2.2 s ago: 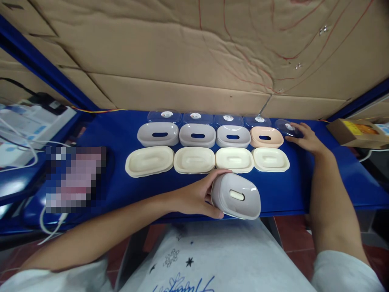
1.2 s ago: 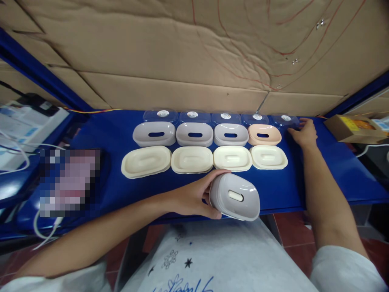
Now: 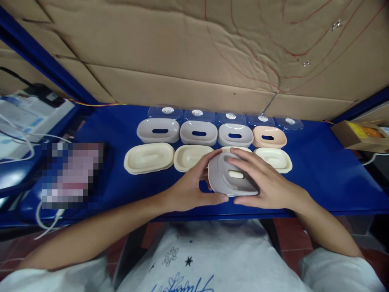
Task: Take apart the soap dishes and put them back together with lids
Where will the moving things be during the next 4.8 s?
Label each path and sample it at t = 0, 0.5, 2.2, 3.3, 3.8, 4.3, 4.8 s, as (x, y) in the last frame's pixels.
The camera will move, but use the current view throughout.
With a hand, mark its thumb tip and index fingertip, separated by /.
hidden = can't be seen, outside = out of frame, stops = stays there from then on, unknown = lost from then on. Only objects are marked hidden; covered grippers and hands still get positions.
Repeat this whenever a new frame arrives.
gray slotted soap dish insert: (234, 174) (234, 171) (299, 140) stops
cream soap dish base: hidden hidden (232, 182) (230, 175) (234, 170) (282, 164) (307, 160)
left hand: (231, 202)/(224, 150) (229, 195)/(223, 151) (229, 206)/(229, 160) (230, 208)/(228, 153) (230, 206)/(226, 149) (227, 206)/(232, 202) (225, 209)/(228, 207)
right hand: (237, 205)/(227, 159) (236, 198)/(231, 158) (306, 139)/(294, 129) (238, 179)/(235, 166) (246, 172)/(236, 163) unknown

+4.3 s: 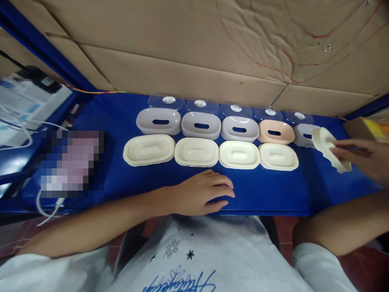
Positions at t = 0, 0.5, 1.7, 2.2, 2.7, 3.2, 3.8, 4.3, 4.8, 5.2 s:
cream soap dish base: (286, 161) (315, 158) stops
gray slotted soap dish insert: (159, 122) (159, 122) (159, 122) (159, 122) (163, 123) (163, 122) (148, 138) (151, 146) stops
left hand: (228, 202)/(234, 199) (226, 205)/(230, 204) (224, 204)/(226, 203) (223, 203)/(226, 204) (172, 125)/(176, 112) (176, 130)/(171, 109) (163, 147)/(151, 125) (170, 152)/(154, 137) (167, 150)/(150, 133) (166, 153)/(156, 134)

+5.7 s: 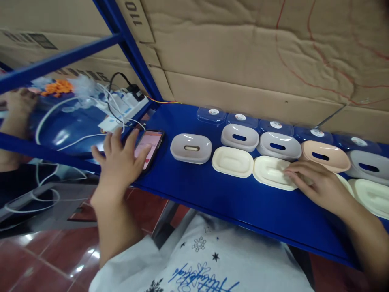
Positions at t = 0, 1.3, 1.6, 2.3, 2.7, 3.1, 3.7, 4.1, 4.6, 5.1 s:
gray slotted soap dish insert: (191, 148) (188, 166) (186, 166) (190, 173) (197, 195) (212, 187) (228, 199) (225, 199) stops
cream soap dish base: (191, 154) (187, 169) (188, 171) (190, 175) (196, 194) (211, 186) hidden hidden hidden hidden
clear soap dish lid: (211, 115) (211, 115) (211, 115) (209, 114) (203, 118) (217, 139) (229, 196) (226, 197) stops
left hand: (150, 145)/(142, 131) (188, 182)/(182, 144) (190, 182)/(180, 144) (181, 187)/(184, 155) (186, 214)/(193, 176) (205, 210)/(206, 168) (219, 220)/(219, 171) (218, 225)/(218, 169) (216, 225)/(216, 168) (214, 230)/(223, 175)
right hand: (289, 176)/(285, 174) (223, 165)/(216, 158) (194, 182)/(182, 162) (209, 123)/(209, 107) (203, 129)/(203, 110) (221, 161)/(218, 129) (234, 219)/(227, 185) (229, 221)/(227, 188) stops

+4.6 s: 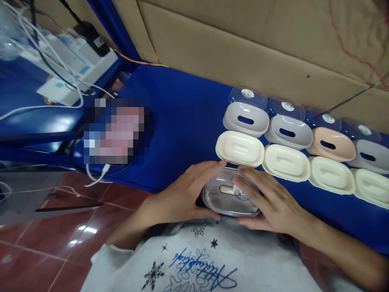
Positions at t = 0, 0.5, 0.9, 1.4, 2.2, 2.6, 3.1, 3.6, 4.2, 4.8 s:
gray slotted soap dish insert: (231, 194) (230, 195) (218, 203) (183, 143) (207, 87) stops
clear soap dish lid: (232, 191) (231, 192) (219, 199) (184, 138) (208, 81) stops
cream soap dish base: (239, 149) (239, 149) (239, 149) (239, 149) (239, 149) (229, 168) (225, 186) (227, 179) (229, 183) (231, 186)
gray slotted soap dish insert: (246, 119) (246, 119) (246, 119) (246, 119) (246, 119) (246, 119) (241, 130) (244, 136) (231, 189) (232, 185)
left hand: (220, 222)/(225, 160) (220, 228)/(233, 169) (213, 234)/(230, 186) (200, 189)/(217, 185) (213, 186)/(221, 177) (212, 190)/(225, 171) (204, 198)/(223, 176) (212, 193)/(223, 161) (216, 213)/(225, 158) (215, 204)/(225, 170)
right hand: (235, 219)/(232, 181) (232, 218)/(231, 183) (222, 229)/(220, 189) (187, 157)/(185, 129) (221, 105)/(220, 92) (227, 201)/(221, 194) (247, 148)/(242, 138) (242, 160)/(244, 139) (234, 209)/(227, 186) (247, 170)/(243, 142)

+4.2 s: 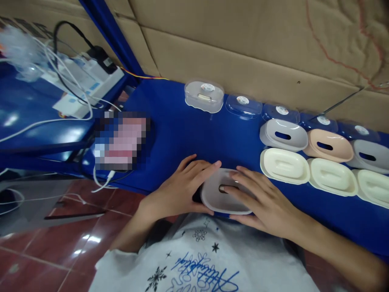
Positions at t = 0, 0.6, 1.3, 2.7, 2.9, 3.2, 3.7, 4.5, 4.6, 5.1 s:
cream soap dish base: (227, 186) (229, 189) (229, 187) hidden hidden hidden hidden (238, 113) stops
gray slotted soap dish insert: (227, 191) (229, 187) (229, 186) (230, 191) (229, 192) (230, 192) (233, 173) (239, 106) stops
clear soap dish lid: (244, 106) (244, 106) (238, 112) (229, 187) (228, 188) (230, 189) (233, 168) (241, 99) stops
left hand: (215, 216)/(221, 161) (214, 207)/(223, 173) (214, 206)/(223, 167) (216, 210)/(218, 159) (215, 210)/(218, 161) (215, 209)/(221, 163) (213, 196)/(217, 157) (211, 193)/(222, 165) stops
right hand: (233, 212)/(225, 188) (244, 172)/(239, 145) (236, 128)/(239, 103) (237, 210)/(230, 185) (236, 213)/(229, 187) (236, 214)/(231, 188) (240, 191)/(236, 168) (243, 114)/(243, 96) (246, 115)/(247, 95) (272, 175)/(267, 166)

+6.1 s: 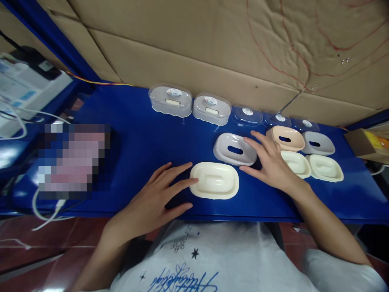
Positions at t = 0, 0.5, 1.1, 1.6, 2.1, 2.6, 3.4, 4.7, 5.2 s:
cream soap dish base: (214, 180) (211, 188) (215, 183) (213, 195) (213, 198) (213, 200) (215, 203) (212, 194) (212, 192)
gray slotted soap dish insert: (235, 150) (220, 172) (215, 179) (213, 193) (214, 196) (213, 199) (215, 203) (211, 193) (210, 191)
left hand: (189, 200)/(198, 184) (191, 201)/(193, 165) (191, 203)/(195, 168) (191, 212)/(198, 174) (193, 216)/(201, 178) (193, 219)/(201, 182) (193, 221)/(204, 184) (194, 213)/(200, 177) (194, 214)/(199, 175)
right hand: (242, 166)/(242, 140) (234, 196)/(233, 162) (228, 201)/(221, 169) (226, 221)/(215, 178) (227, 229)/(214, 180) (228, 232)/(213, 182) (231, 228)/(216, 187) (226, 214)/(215, 176) (228, 215)/(216, 174)

